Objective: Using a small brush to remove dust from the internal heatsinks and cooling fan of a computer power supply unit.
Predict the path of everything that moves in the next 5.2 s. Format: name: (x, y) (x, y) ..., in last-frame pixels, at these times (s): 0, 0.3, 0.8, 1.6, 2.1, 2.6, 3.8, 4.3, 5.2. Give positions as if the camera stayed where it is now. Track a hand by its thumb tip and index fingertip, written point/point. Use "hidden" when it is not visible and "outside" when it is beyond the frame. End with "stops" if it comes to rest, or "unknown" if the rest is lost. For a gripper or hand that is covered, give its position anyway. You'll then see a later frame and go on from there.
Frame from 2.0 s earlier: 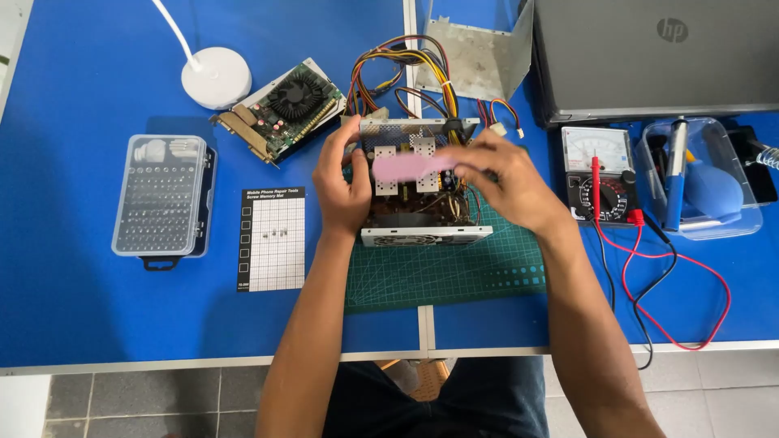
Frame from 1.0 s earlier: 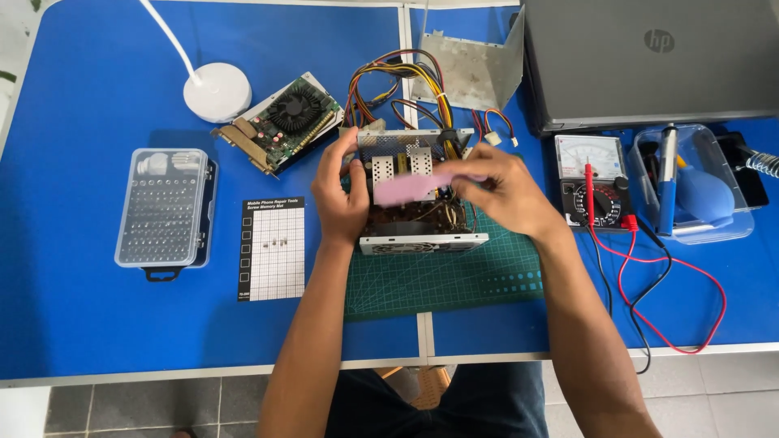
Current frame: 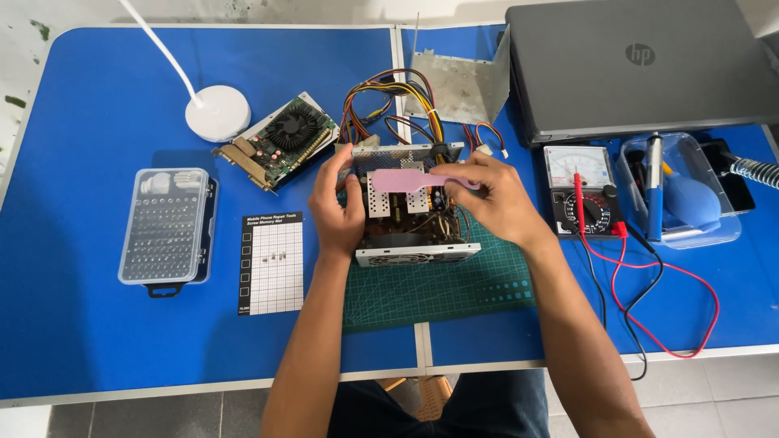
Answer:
pink cleaning brush: (421, 180) (422, 181) (422, 193) (422, 194) (445, 184) (450, 177) (445, 192) (446, 203) (425, 226)
right hand: (453, 184)/(432, 168) (449, 185)/(430, 171) (446, 194)/(427, 183) (442, 196)/(425, 181) (457, 187)/(443, 169) (466, 187)/(457, 171) (457, 193)/(445, 176) (456, 202)/(439, 192) (442, 223)/(425, 213)

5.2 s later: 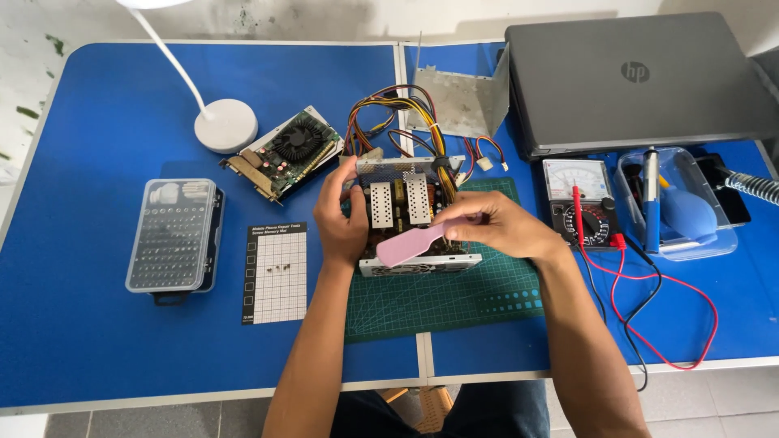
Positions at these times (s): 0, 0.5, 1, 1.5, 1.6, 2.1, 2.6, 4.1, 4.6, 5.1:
pink cleaning brush: (427, 236) (436, 237) (434, 231) (426, 240) (431, 237) (412, 243) (418, 246) (474, 231) (490, 232) (486, 227)
right hand: (443, 234)/(427, 224) (450, 235)/(436, 227) (451, 229)/(439, 221) (438, 239)/(426, 230) (446, 235)/(432, 226) (428, 240)/(416, 231) (432, 246)/(423, 236) (476, 214)/(477, 228) (487, 211)/(501, 226) (489, 208)/(499, 221)

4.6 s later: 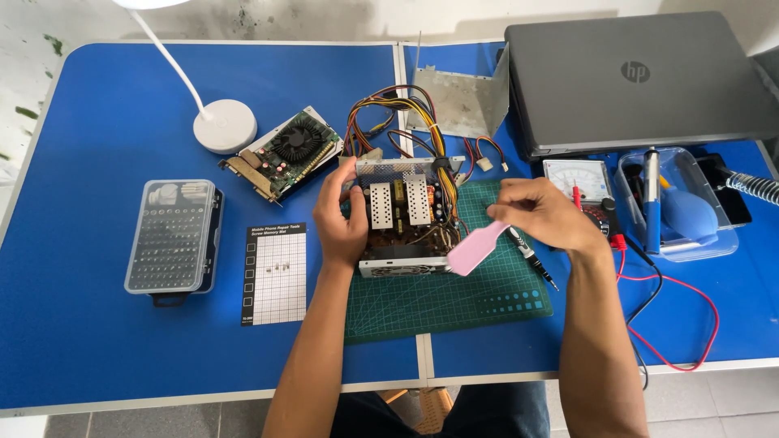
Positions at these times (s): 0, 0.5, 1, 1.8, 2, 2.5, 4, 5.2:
pink cleaning brush: (491, 234) (486, 228) (497, 232) (492, 228) (489, 230) (485, 221) (455, 196) (449, 206)
right hand: (487, 213)/(502, 228) (489, 209)/(499, 222) (497, 209)/(509, 222) (490, 207)/(492, 212) (487, 210)/(489, 210) (489, 201)/(492, 214) (471, 206)/(457, 187) (457, 217)/(446, 203)

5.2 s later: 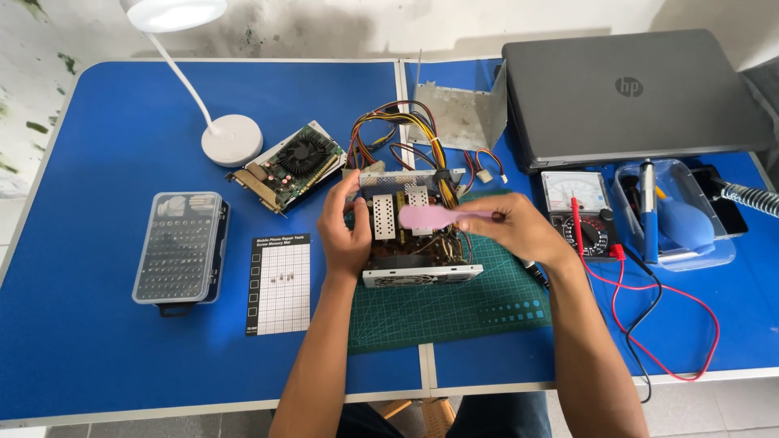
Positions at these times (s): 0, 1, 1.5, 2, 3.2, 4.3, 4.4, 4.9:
pink cleaning brush: (449, 217) (450, 215) (467, 200) (474, 200) (451, 216) (449, 213) (450, 199) (447, 206)
right hand: (457, 227)/(446, 213) (457, 210)/(448, 208) (480, 198)/(483, 215) (484, 196)/(493, 218) (462, 214)/(470, 232) (462, 219)/(449, 206) (464, 213)/(453, 197) (462, 211)/(448, 194)

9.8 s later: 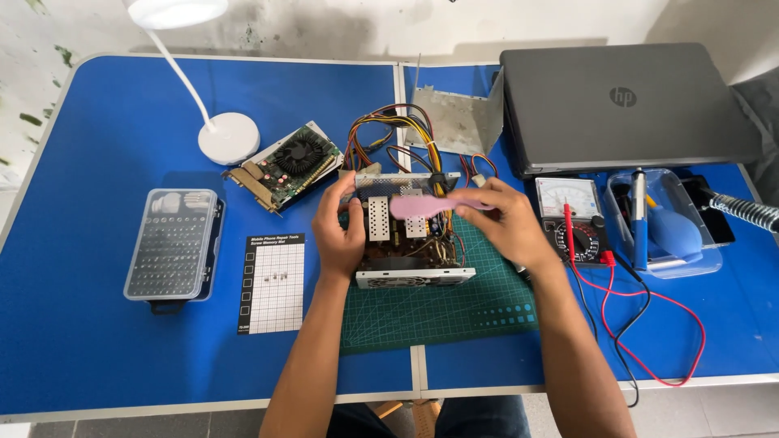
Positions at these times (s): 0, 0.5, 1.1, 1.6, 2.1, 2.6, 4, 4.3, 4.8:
pink cleaning brush: (441, 204) (433, 209) (438, 214) (424, 210) (421, 220) (426, 225) (427, 217) (433, 219) (429, 210)
right hand: (458, 211)/(449, 197) (451, 215)/(441, 200) (456, 217)/(443, 201) (443, 211)/(431, 201) (438, 222)/(425, 208) (443, 226)/(428, 214) (443, 222)/(428, 211) (446, 223)/(433, 207) (447, 216)/(435, 204)

